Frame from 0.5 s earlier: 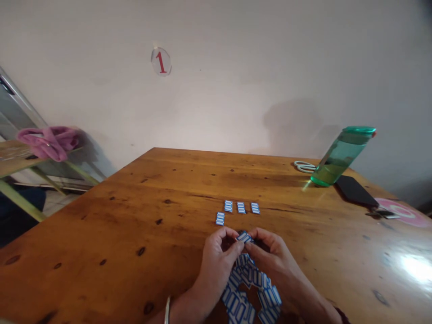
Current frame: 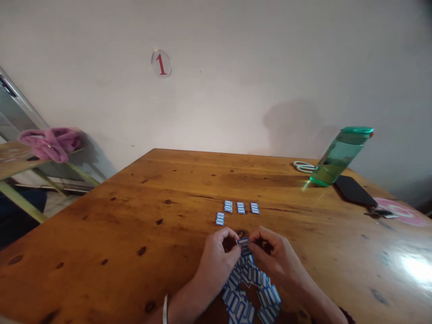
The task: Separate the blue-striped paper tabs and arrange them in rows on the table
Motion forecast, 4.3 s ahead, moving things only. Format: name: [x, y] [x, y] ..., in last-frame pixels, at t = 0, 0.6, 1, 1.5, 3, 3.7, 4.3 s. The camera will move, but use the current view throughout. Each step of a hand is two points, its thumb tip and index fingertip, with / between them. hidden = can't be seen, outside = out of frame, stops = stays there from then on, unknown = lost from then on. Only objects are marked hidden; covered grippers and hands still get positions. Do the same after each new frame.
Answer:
blue-striped paper tab: [244, 242] [248, 229] [233, 221] stops
left hand: [240, 246]/[241, 248] [263, 289]/[259, 278] [261, 289]/[256, 288] [258, 294]/[258, 294] [236, 250]/[240, 256] [218, 265]/[222, 263] [207, 287]/[214, 283]
right hand: [247, 243]/[250, 250] [251, 226]/[257, 233] [234, 216]/[236, 214] [237, 217]/[238, 218] unknown

